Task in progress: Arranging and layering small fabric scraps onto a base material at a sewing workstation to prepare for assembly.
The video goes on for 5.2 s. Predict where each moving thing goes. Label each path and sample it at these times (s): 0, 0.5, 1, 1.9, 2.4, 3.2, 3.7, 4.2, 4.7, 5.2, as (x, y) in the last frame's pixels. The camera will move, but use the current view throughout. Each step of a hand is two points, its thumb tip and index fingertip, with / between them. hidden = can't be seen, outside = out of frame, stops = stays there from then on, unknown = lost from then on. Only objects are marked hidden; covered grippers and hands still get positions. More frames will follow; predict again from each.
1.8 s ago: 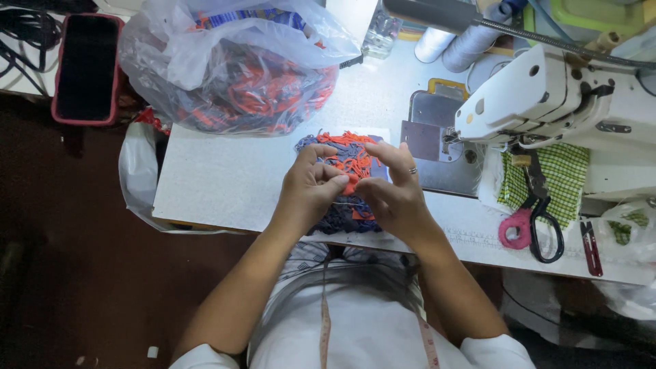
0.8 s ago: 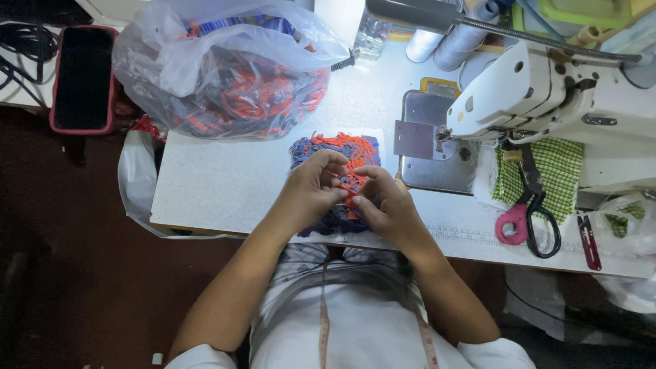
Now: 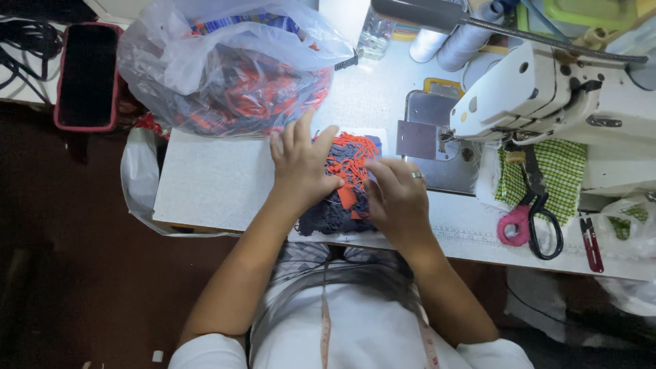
left hand: (341, 185)/(334, 131) (292, 134)/(295, 115) (285, 125)/(300, 105) (277, 138)/(291, 103) (320, 140)/(317, 122) (336, 153)/(335, 134) (342, 160)/(338, 145) (318, 129)/(324, 124) (267, 178)/(283, 133) (305, 190)/(298, 190)
right hand: (366, 180)/(365, 165) (327, 192)/(331, 154) (323, 147)/(321, 138) (314, 142)/(316, 142) (340, 139)/(336, 130) (354, 149)/(350, 132) (351, 151)/(348, 142) (362, 132)/(355, 132) (313, 184)/(309, 144) (324, 175)/(329, 168)

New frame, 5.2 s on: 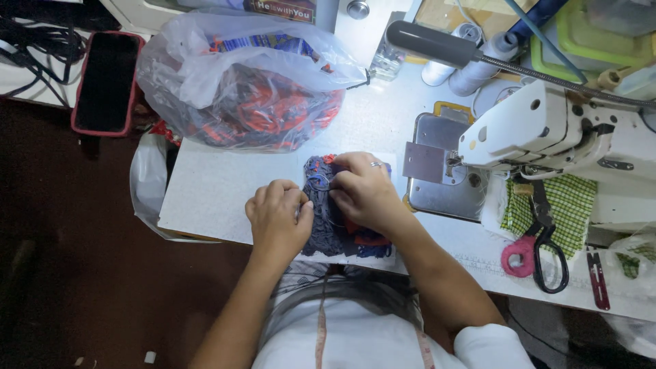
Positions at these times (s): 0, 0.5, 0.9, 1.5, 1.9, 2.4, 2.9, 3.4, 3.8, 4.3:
left hand: (311, 207)/(305, 207) (306, 200)/(304, 200) (312, 198)/(312, 189) (283, 178)/(294, 146) (294, 173)/(308, 143) (339, 193)/(334, 179) (327, 183)/(324, 181) (320, 173)/(321, 147) (320, 171)/(330, 158) (327, 170)/(329, 149)
right hand: (331, 194)/(337, 188) (335, 181)/(340, 181) (328, 182)/(332, 184) (354, 165)/(345, 151) (334, 190)/(323, 160) (362, 175)/(356, 170) (360, 180)/(357, 173) (344, 181)/(340, 164) (360, 164)/(350, 158) (403, 142)/(391, 130)

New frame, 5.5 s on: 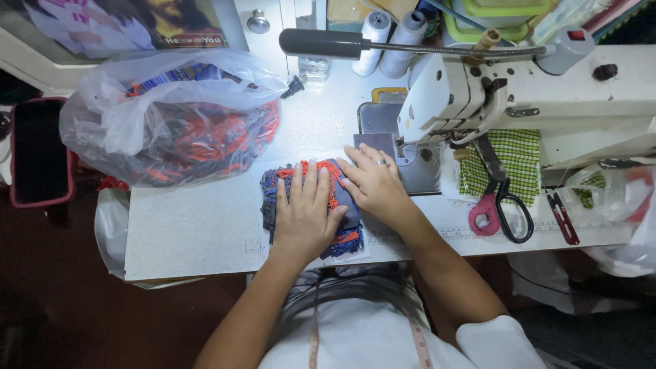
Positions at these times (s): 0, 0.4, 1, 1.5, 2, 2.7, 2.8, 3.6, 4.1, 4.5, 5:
left hand: (346, 207)/(326, 172) (347, 214)/(331, 175) (324, 262)/(314, 241) (341, 248)/(335, 242) (342, 257)/(334, 235) (323, 264)/(310, 248) (313, 261)/(303, 248) (294, 260)/(286, 251) (283, 268)/(274, 249) (278, 261)/(271, 251) (282, 262)/(282, 243)
right hand: (345, 182)/(338, 164) (345, 187)/(334, 166) (347, 249)/(343, 235) (354, 239)/(352, 234) (354, 244)/(351, 233) (335, 247)/(336, 240) (329, 247)/(327, 243) (300, 252)/(301, 248) (301, 255)/(306, 249) (290, 248)/(292, 248) (288, 251)/(294, 252)

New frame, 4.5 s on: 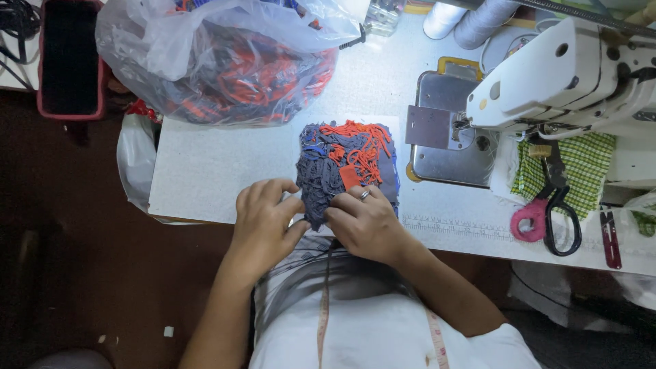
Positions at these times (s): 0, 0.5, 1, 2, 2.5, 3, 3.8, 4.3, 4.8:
left hand: (306, 225)/(301, 214) (309, 227)/(314, 208) (309, 218)/(308, 210) (270, 188)/(291, 130) (267, 159)/(292, 110) (318, 151)/(334, 137) (256, 139)/(289, 95) stops
right hand: (327, 216)/(327, 216) (324, 218)/(329, 220) (330, 222)/(331, 221) (448, 183)/(418, 136) (436, 153)/(402, 107) (339, 177)/(348, 131) (307, 188)/(313, 137) (304, 187)/(310, 142) (301, 186)/(305, 142)

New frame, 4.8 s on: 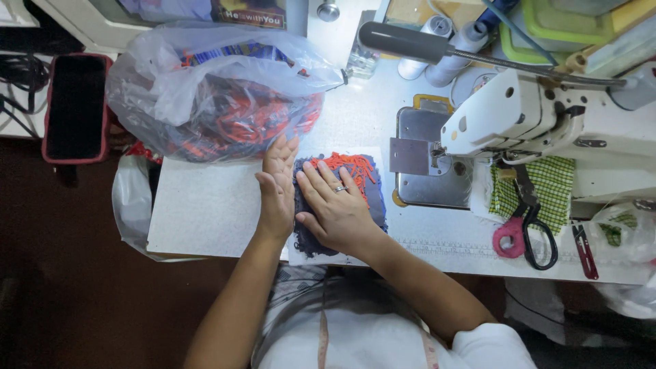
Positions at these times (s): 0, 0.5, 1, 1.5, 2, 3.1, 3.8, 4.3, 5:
green checked fabric square: (535, 191) (535, 191) (535, 191) (535, 191) (535, 191) (536, 181) (530, 185) (510, 245) (481, 253)
scissors with pink and black handles: (526, 216) (526, 216) (526, 216) (526, 216) (526, 216) (524, 209) (556, 209) (555, 205) (568, 218)
left hand: (253, 179)/(283, 136) (254, 176)/(282, 133) (256, 175)/(283, 134) (254, 174)/(282, 133) (254, 181)/(280, 137) (501, 204)/(507, 210) (534, 213)/(527, 215) (459, 227)/(467, 210) (464, 264)/(480, 257)
right hand: (295, 215)/(298, 175) (313, 200)/(317, 163) (334, 193)/(337, 162) (305, 205)/(312, 165) (428, 206)/(432, 187) (523, 199)/(537, 199) (557, 195)/(564, 195) (547, 198)/(561, 177) (527, 238)/(532, 207)

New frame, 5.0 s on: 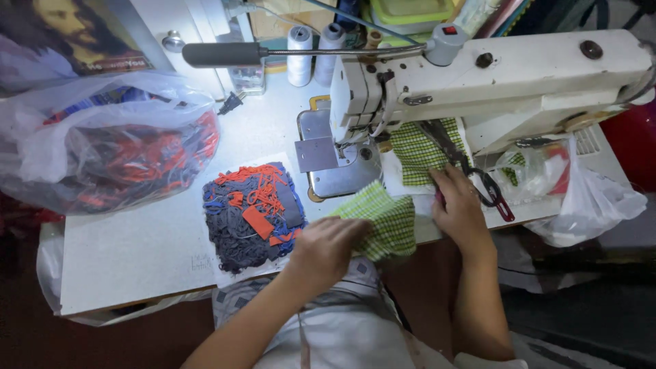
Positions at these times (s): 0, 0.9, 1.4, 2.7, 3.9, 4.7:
green checked fabric square: (377, 221) (279, 212) (251, 208) stops
scissors with pink and black handles: (459, 170) (443, 163) stops
left hand: (358, 235)/(373, 225) (237, 215)/(232, 191) (213, 218)/(202, 182) (289, 220)/(273, 184) (300, 218)/(282, 182) (299, 219)/(282, 182)
right hand: (437, 199)/(431, 169) (322, 214)/(311, 196) (293, 211)/(279, 198) (319, 192)/(318, 185) (345, 183)/(340, 174) (318, 270)/(304, 259)

